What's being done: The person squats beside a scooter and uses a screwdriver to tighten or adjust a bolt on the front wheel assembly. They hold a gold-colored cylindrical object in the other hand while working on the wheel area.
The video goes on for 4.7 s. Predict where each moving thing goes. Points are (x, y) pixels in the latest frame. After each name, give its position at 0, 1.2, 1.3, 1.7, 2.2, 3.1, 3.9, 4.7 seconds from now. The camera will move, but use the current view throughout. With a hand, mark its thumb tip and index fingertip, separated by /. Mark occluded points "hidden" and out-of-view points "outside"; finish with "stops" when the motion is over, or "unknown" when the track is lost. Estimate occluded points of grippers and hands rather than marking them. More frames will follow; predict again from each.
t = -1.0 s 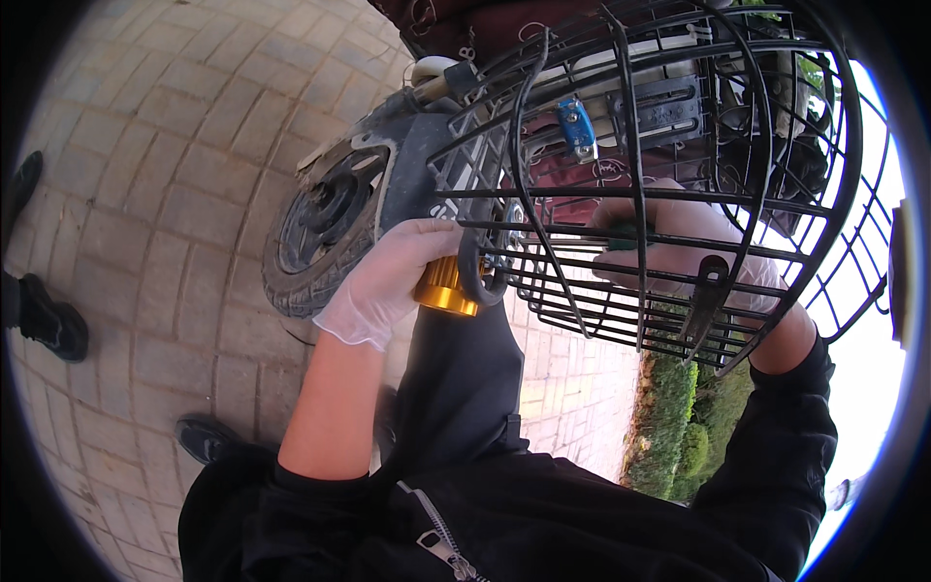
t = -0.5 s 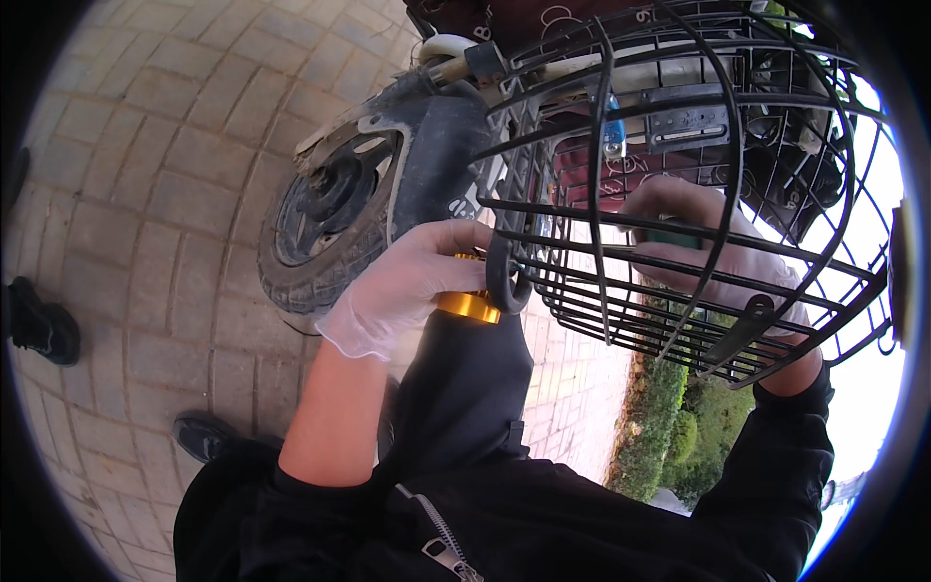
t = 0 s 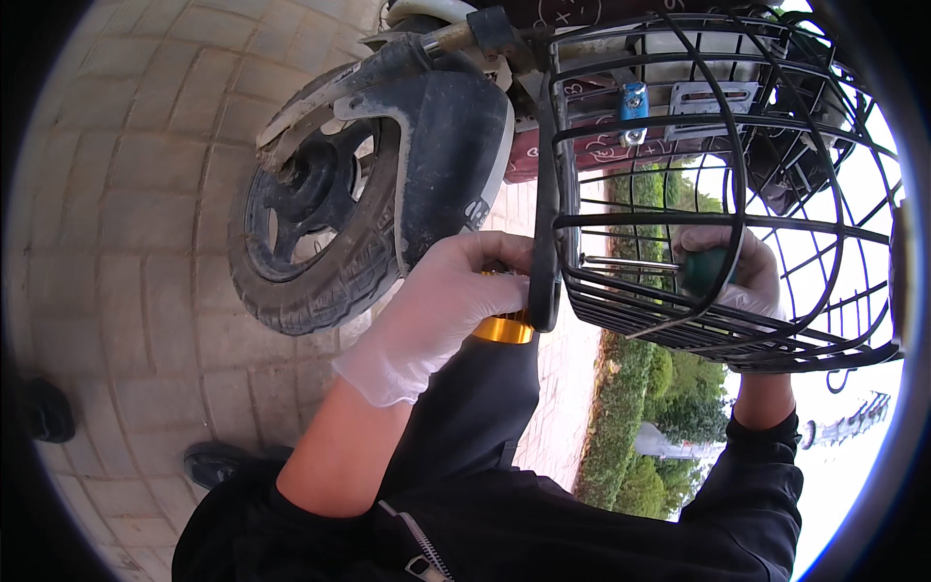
left hand: (536, 288)/(538, 269) (532, 280)/(544, 271) (531, 275)/(542, 267) (523, 259)/(527, 255) (527, 257)/(530, 247) (524, 230)/(539, 247) stops
right hand: (710, 306)/(689, 236) (734, 243)/(675, 243) (731, 257)/(676, 230) (721, 295)/(680, 233) (693, 290)/(673, 222) (709, 290)/(693, 213) (711, 287)/(682, 229) (733, 285)/(684, 223)

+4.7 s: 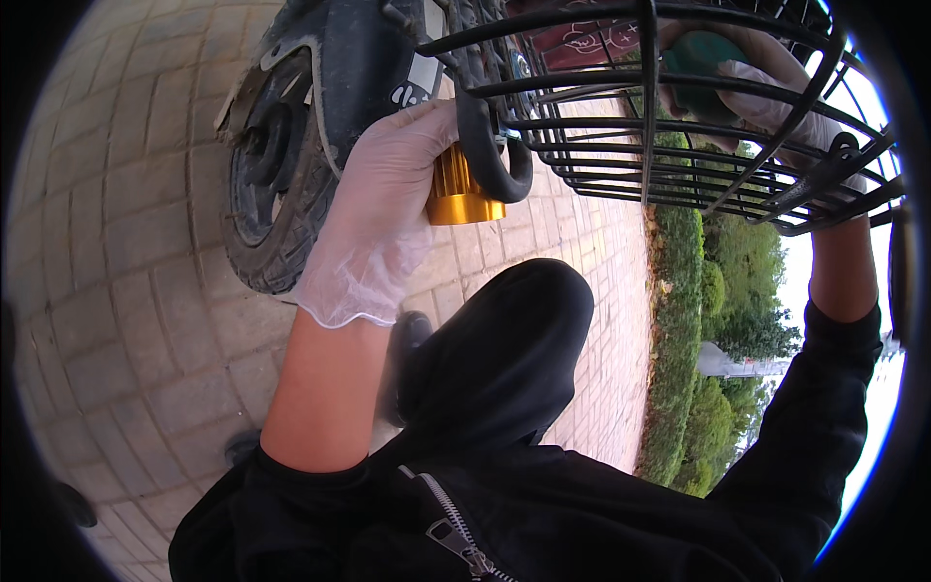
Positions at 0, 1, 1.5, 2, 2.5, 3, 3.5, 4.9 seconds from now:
green-handled screwdriver: (676, 77) (678, 73) (678, 91) (675, 55) (677, 58) (684, 79) (676, 78) (669, 66)
left hand: (465, 95)/(490, 112) (448, 88)/(473, 105) (441, 94)/(464, 93) (442, 97)/(470, 108) (454, 95)/(481, 110) (454, 97)/(481, 117) (455, 98)/(474, 90) (478, 173)/(495, 101)
right hand: (746, 83)/(660, 41) (743, 138)/(653, 65) (707, 142)/(635, 55) (688, 153)/(635, 48) (683, 121)/(630, 25) (701, 159)/(636, 50) (707, 106)/(638, 41) (728, 60)/(653, 25)

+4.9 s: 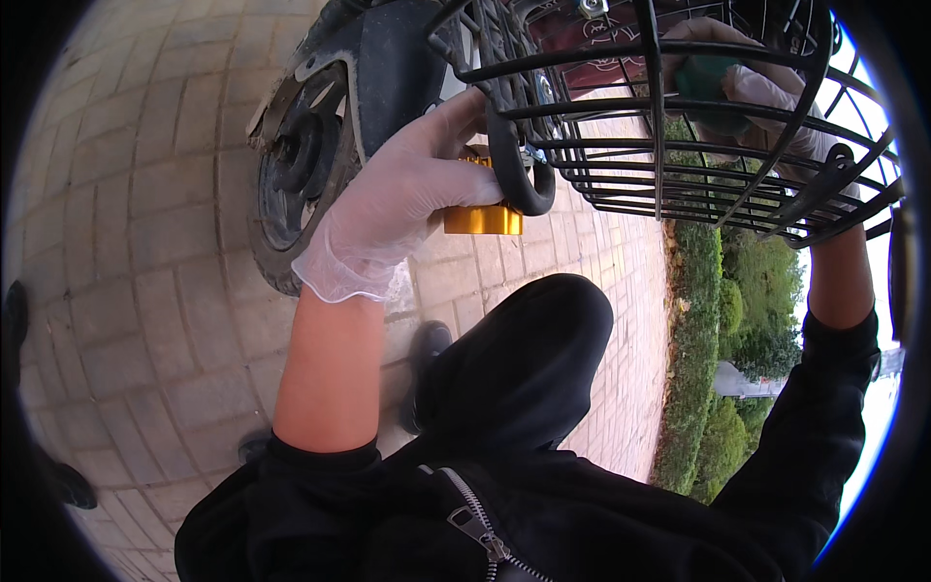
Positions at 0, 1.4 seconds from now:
green-handled screwdriver: (681, 86) (696, 113)
left hand: (504, 187)/(519, 119) (472, 144)/(518, 113)
right hand: (733, 78)/(666, 46) (725, 153)/(671, 61)

